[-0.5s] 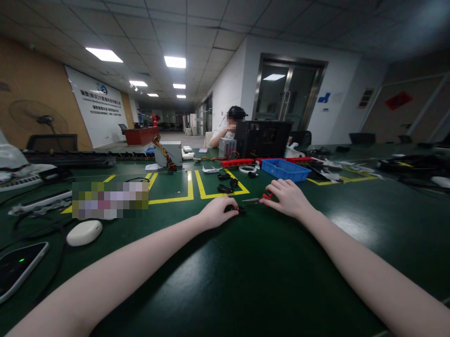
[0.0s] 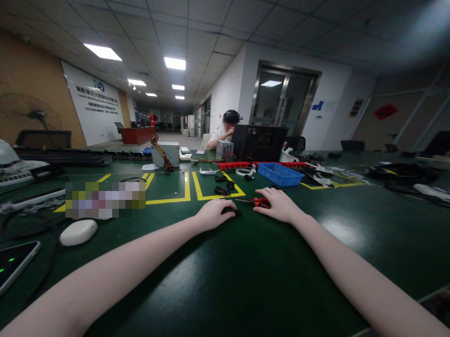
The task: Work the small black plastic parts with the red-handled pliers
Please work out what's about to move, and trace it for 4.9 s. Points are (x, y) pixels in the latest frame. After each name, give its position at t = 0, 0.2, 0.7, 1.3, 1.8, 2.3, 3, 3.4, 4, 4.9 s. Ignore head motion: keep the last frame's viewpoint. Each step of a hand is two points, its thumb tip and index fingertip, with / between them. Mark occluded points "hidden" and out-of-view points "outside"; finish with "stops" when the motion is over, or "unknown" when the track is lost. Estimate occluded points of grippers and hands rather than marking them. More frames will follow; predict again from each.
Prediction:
right hand: (254, 208)/(256, 194) (257, 207)/(259, 199) (268, 202)/(264, 194) (263, 206)/(256, 197) (251, 212)/(255, 202) (251, 211)/(257, 205) (252, 210)/(258, 204) (251, 210)/(254, 201) (252, 211)/(256, 204) (252, 211)/(257, 204)

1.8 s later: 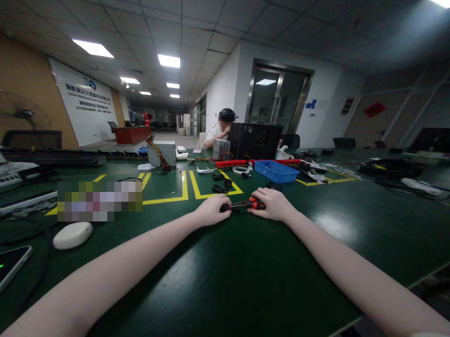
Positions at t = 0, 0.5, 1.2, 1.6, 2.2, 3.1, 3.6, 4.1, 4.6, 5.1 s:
left hand: (230, 212)/(231, 210) (231, 209)/(231, 209) (232, 211)/(230, 209) (233, 211)/(231, 205) (235, 214)/(233, 204) (236, 210)/(237, 200) stops

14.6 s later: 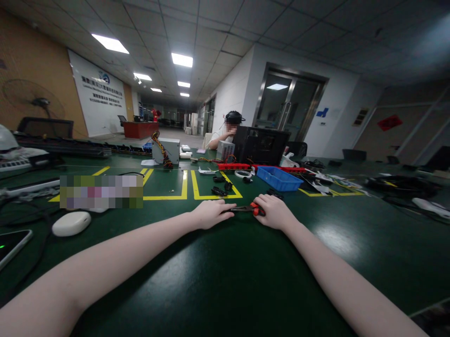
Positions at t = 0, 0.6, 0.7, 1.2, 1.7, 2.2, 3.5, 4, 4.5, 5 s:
left hand: (234, 213)/(236, 204) (234, 213)/(237, 206) (234, 213)/(237, 206) (234, 213)/(237, 206) (235, 214)/(237, 208) (234, 213)/(236, 209) (234, 215)/(238, 205) (232, 219)/(237, 207) (230, 215)/(235, 213) (229, 216)/(231, 215)

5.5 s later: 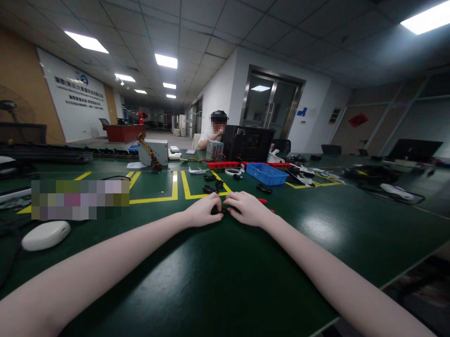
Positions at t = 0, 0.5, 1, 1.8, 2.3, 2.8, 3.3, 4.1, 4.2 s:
small black plastic part: (218, 210) (217, 204) (219, 200) (217, 194) (213, 194) (218, 206) stops
left hand: (222, 216)/(219, 214) (223, 206)/(221, 207) (224, 202)/(221, 201) (222, 196)/(219, 196) (217, 197)/(216, 195) (223, 211)/(226, 208) (222, 204)/(222, 209) (222, 215)/(226, 204) (222, 215)/(225, 205)
right hand: (230, 210)/(225, 207) (226, 208)/(224, 209) (227, 198)/(226, 202) (222, 214)/(222, 212) (225, 212)/(225, 214) (228, 200)/(229, 201) (224, 204)/(225, 205) (227, 211)/(225, 213) (226, 208)/(225, 210)

